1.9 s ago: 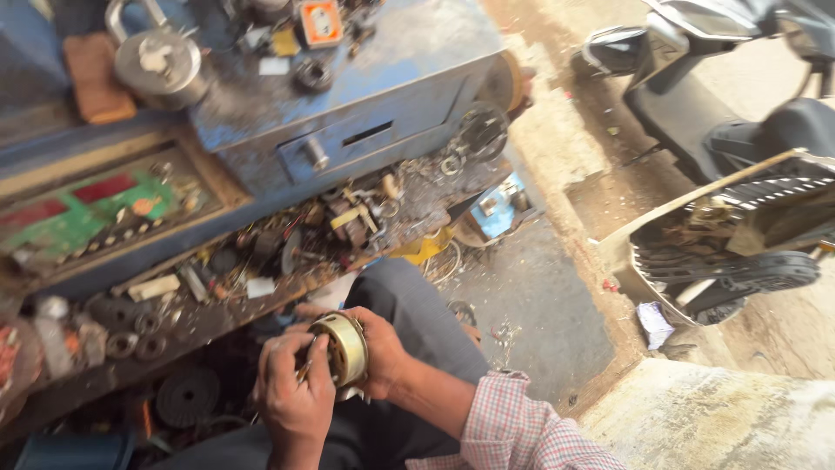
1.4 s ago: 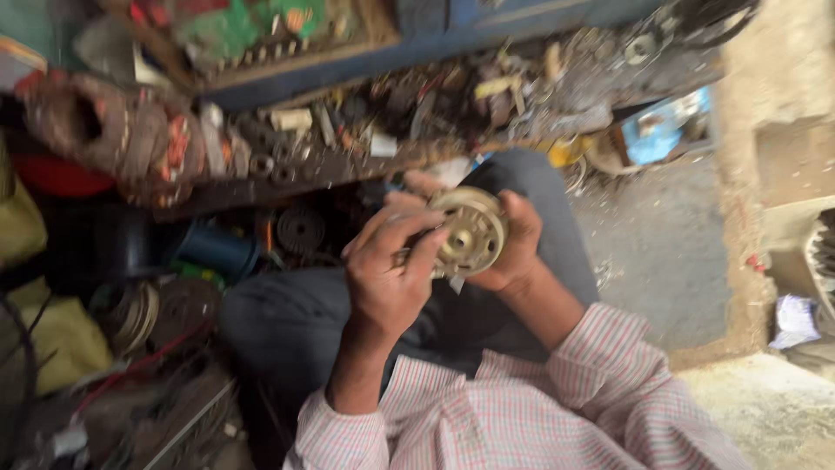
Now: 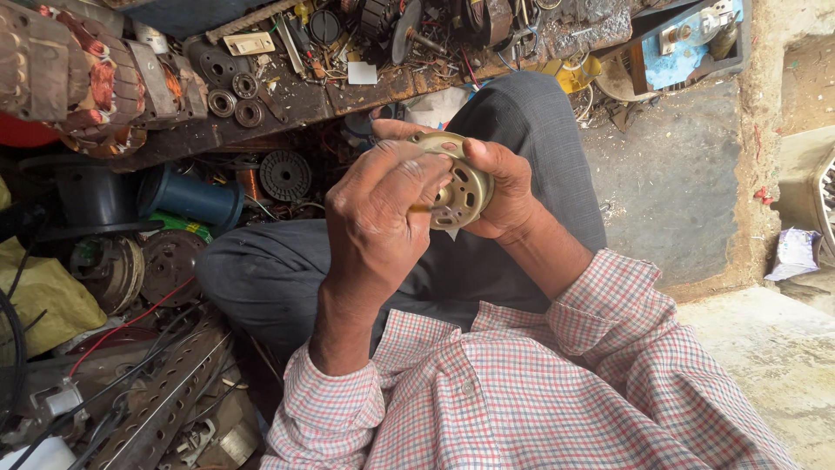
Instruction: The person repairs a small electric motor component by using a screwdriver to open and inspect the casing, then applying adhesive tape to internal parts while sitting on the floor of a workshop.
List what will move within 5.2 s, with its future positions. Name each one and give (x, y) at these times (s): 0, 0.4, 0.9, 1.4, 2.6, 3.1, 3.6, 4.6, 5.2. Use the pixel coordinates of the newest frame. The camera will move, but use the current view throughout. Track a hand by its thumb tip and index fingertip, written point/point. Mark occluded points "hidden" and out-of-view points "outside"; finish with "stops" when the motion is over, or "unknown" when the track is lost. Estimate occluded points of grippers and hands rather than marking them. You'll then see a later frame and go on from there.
round brass-coloured motor end cover: (455, 183) (453, 183) (454, 181) (456, 179) (455, 181) (464, 166) (467, 165) (462, 161) (461, 160)
small yellow screwdriver: (420, 209) (417, 213) (417, 210) (406, 206) hidden (447, 173) (451, 160) (455, 240) (450, 246)
left hand: (442, 177)/(444, 157) (448, 177)/(449, 158) (452, 175)/(456, 155) (446, 170)/(444, 151) (444, 156)/(425, 160) (459, 145)/(438, 143) (464, 135)/(446, 137) (483, 207)/(469, 197) (470, 200)/(465, 182)
right hand: (476, 144)/(389, 130) (488, 145)/(395, 135) (487, 135)/(419, 143) (493, 142)/(396, 125) (475, 145)/(403, 110) (487, 122)/(412, 97) (489, 116)/(413, 101) (509, 120)/(410, 88) (506, 115)/(410, 88)

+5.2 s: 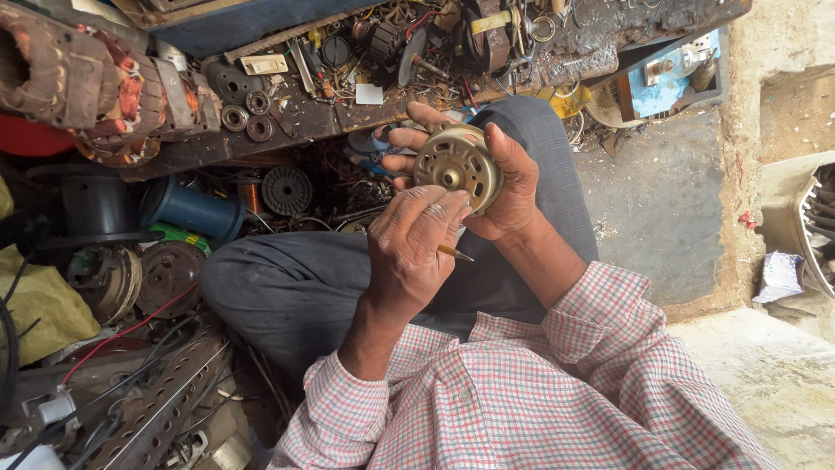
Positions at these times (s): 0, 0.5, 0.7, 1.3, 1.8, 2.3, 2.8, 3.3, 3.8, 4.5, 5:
small yellow screwdriver: (447, 249) (435, 244) (437, 242) (444, 240) (444, 237) (434, 238) (441, 240) (442, 244) (448, 247) hidden hidden
left hand: (467, 207)/(462, 190) (466, 209)/(465, 191) (464, 212)/(465, 191) (471, 208)/(471, 188) (475, 207)/(481, 183) (472, 206)/(473, 175) (483, 212)/(468, 176) (479, 216)/(463, 180) (480, 215)/(469, 189) outside outside
right hand: (499, 130)/(411, 105) (503, 126)/(412, 106) (503, 126)/(412, 105) (502, 124)/(412, 107) (504, 126)/(412, 105) (506, 127)/(412, 104) (502, 129)/(414, 107) (506, 132)/(416, 106) (508, 137)/(423, 104) (517, 124)/(434, 101) (522, 129)/(435, 98)

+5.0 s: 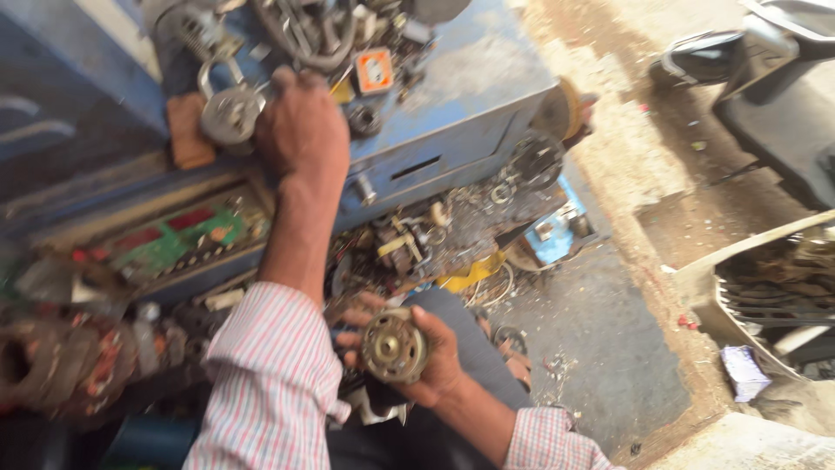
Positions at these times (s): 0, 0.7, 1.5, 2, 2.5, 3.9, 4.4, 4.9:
round brass-coloured motor end cover: (394, 346) (380, 371) (368, 394) (372, 388) (374, 385) (377, 399) (374, 405) (371, 411)
small yellow screwdriver: hidden (293, 409) (331, 457) (350, 444) (340, 453) (337, 432) (333, 432) (329, 431)
left hand: (312, 94)/(309, 95) (320, 381)/(313, 378) (347, 425)/(333, 420) (342, 420)/(340, 405) (349, 414)/(346, 401) (357, 416)/(338, 417) (349, 408)/(337, 413) (347, 407)/(336, 413)
right hand: (418, 306)/(361, 296) (408, 323)/(341, 326) (390, 354)/(327, 360) (386, 355)/(332, 351) (390, 348)/(338, 351) (394, 364)/(340, 354) (387, 381)/(339, 360) (380, 402)/(336, 367)

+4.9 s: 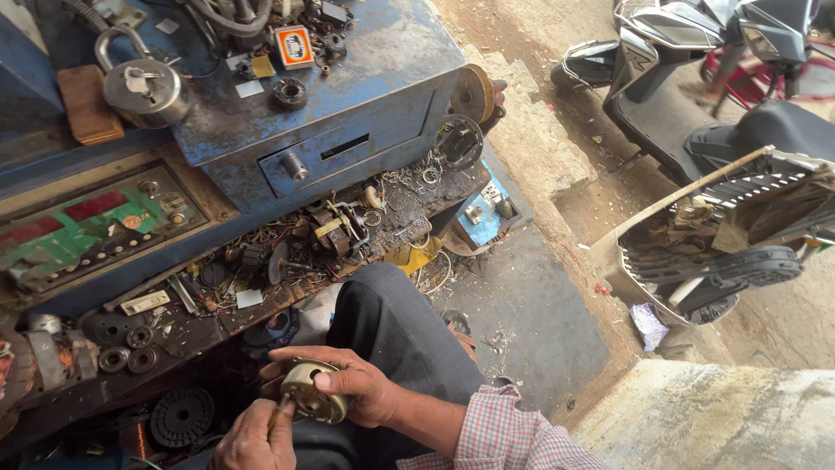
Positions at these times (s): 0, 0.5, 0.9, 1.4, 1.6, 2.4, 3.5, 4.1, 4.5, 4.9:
round brass-coloured motor end cover: (316, 392) (316, 393) (314, 395) (312, 393) (312, 393) (313, 389) (329, 352) (327, 354) (326, 357) (324, 364)
left hand: (290, 402)/(278, 411) (291, 413)/(273, 403) (288, 405)/(282, 405) (293, 409)/(280, 404) (290, 403)/(279, 405) (288, 405)/(274, 402) (290, 427)/(268, 420) (270, 427)/(256, 426) (272, 431)/(254, 431) (272, 430)/(254, 409)
right hand: (324, 378)/(274, 355) (321, 383)/(273, 356) (321, 385)/(273, 358) (319, 386)/(273, 355) (319, 386)/(273, 355) (320, 384)/(274, 353) (350, 310)/(293, 315) (347, 317)/(288, 317) (348, 320)/(286, 322) (339, 338)/(287, 323)

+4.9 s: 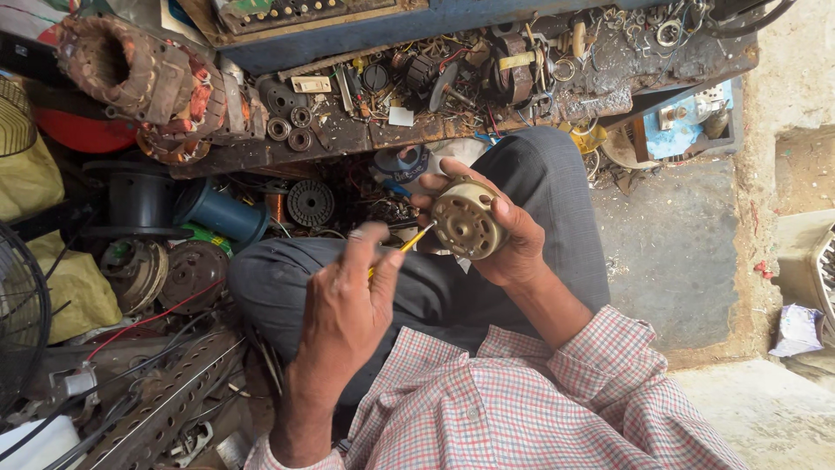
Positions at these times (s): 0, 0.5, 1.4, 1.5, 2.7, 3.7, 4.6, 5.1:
small yellow screwdriver: (395, 253) (383, 262) (397, 266) (422, 285) (426, 266) (428, 269) (408, 285) (411, 285)
left hand: (397, 254)/(388, 228) (404, 274)/(364, 209) (408, 271)/(394, 253) (430, 283)/(420, 268) (423, 283)/(421, 257) (414, 282)/(418, 262) (415, 272)/(412, 260) (417, 275)/(410, 249)
right hand: (502, 204)/(445, 161) (496, 206)/(440, 163) (508, 185)/(444, 160) (510, 182)/(444, 158) (477, 203)/(437, 163) (470, 211)/(436, 168) stops

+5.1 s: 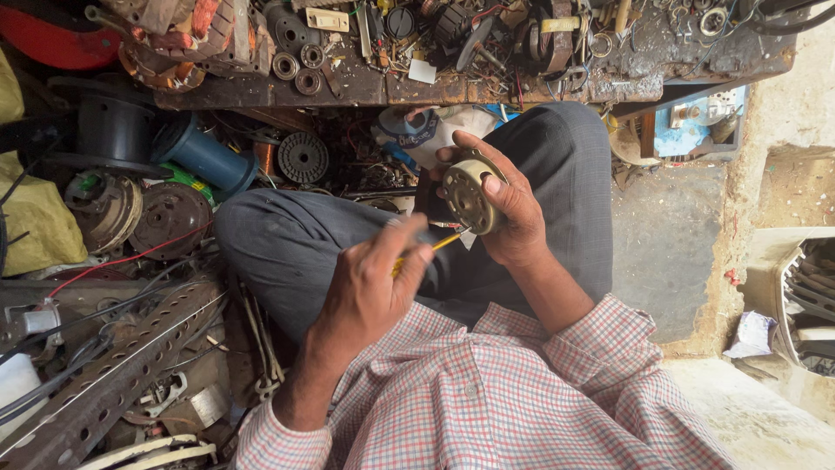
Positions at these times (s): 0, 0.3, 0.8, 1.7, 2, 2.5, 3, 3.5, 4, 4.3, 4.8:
round brass-coloured motor end cover: (474, 195) (468, 196) (469, 189) (495, 190) (491, 192) (480, 200) (485, 205) (465, 206) (376, 232) (394, 231) (410, 299)
small yellow screwdriver: (421, 253) (421, 253) (426, 245) (396, 241) (398, 237) (412, 223) (394, 225) (426, 229) (412, 313) (416, 331) (437, 405)
left hand: (429, 244)/(424, 215) (425, 241)/(423, 212) (440, 253)/(429, 217) (408, 242)/(398, 223) (413, 235)/(403, 218) (412, 237)/(408, 205) (393, 234)/(391, 216) (467, 250)/(434, 176) (339, 220)/(400, 167) (322, 250)/(424, 198) (335, 347)/(431, 288)
right hand: (491, 183)/(460, 134) (488, 183)/(456, 135) (489, 179)/(456, 132) (553, 156)/(472, 132) (550, 162)/(470, 133) (522, 189)/(458, 138) (512, 198)/(459, 144) (523, 176)/(450, 147) (558, 211)/(491, 156) (747, 258)/(701, 200) (501, 169)/(518, 130)

